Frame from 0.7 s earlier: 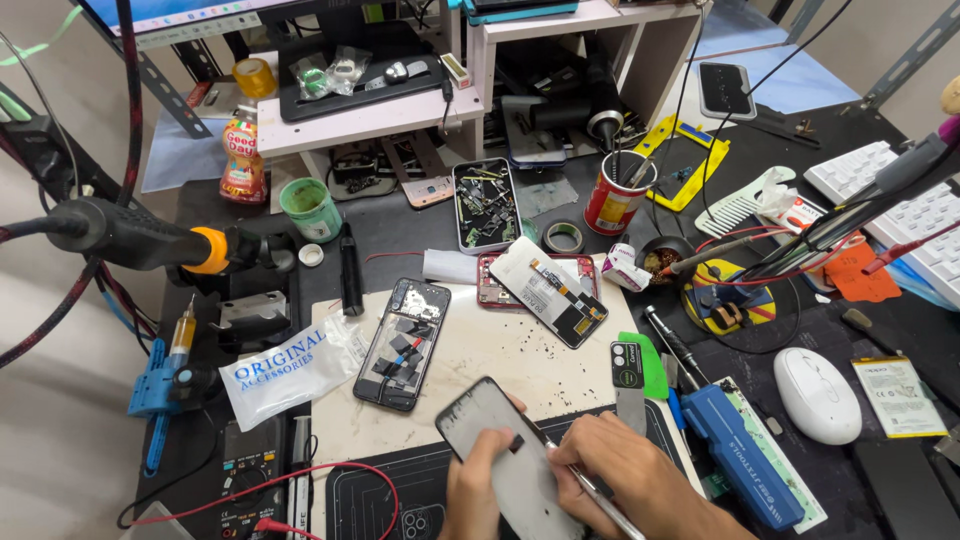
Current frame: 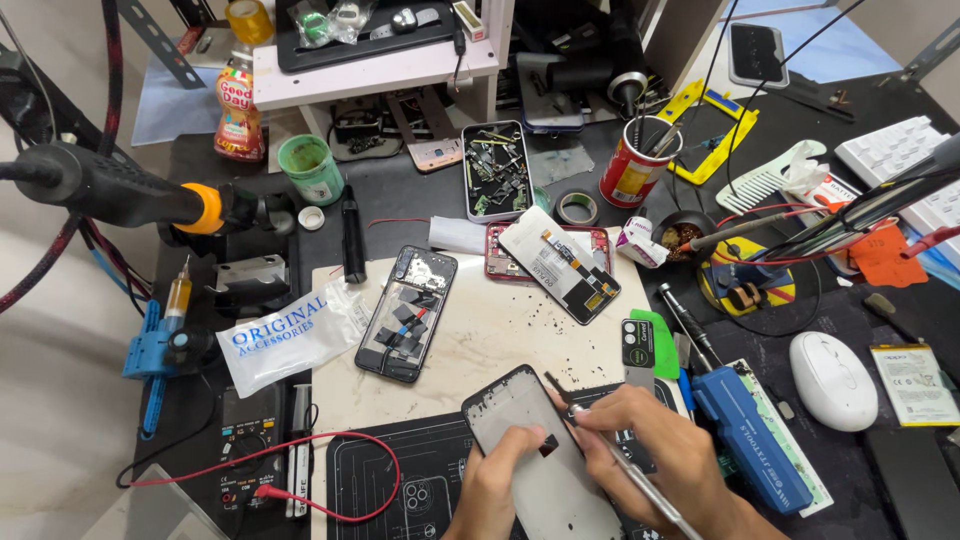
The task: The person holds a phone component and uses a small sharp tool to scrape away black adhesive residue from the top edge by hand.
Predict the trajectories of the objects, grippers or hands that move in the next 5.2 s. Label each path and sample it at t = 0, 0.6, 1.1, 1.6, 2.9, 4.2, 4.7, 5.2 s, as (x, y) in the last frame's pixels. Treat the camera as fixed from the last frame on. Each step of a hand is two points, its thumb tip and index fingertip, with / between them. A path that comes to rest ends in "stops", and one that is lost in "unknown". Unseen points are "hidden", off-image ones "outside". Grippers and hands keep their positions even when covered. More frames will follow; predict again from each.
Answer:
silver craft knife: (630, 471) (615, 472) (602, 468) (594, 458) (609, 470) (605, 467) (614, 471) (646, 475)
left hand: (533, 433)/(548, 410) (532, 425)/(545, 401) (524, 418)/(541, 389) (525, 420)/(539, 388) (534, 439)/(546, 407) (528, 427)/(542, 398) (538, 437)/(549, 404) (540, 445)/(562, 419)
right hand: (588, 435)/(590, 415) (573, 443)/(577, 418) (576, 459)/(581, 435) (572, 455)/(585, 440) (572, 446)/(571, 431) (572, 452)/(577, 441) (573, 448)/(578, 436) (587, 445)/(587, 424)

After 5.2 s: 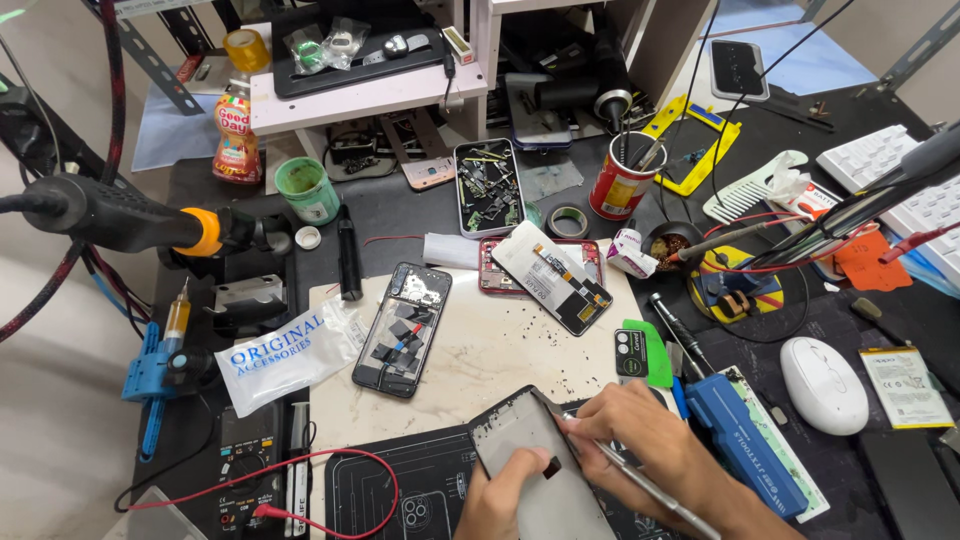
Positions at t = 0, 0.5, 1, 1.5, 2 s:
grey phone frame with black rim: (540, 474) (532, 466) (548, 468) (547, 465) (551, 455)
silver craft knife: (638, 478) (691, 423) (629, 403) (627, 401) (627, 411)
left hand: (535, 452)/(556, 426) (525, 448)/(562, 428) (551, 463)/(571, 444) (554, 456)/(571, 442) (551, 439)/(560, 388)
right hand: (579, 451)/(578, 429) (620, 397)/(613, 385) (569, 399)/(569, 407) (570, 392)/(562, 401) (566, 405)/(574, 410)

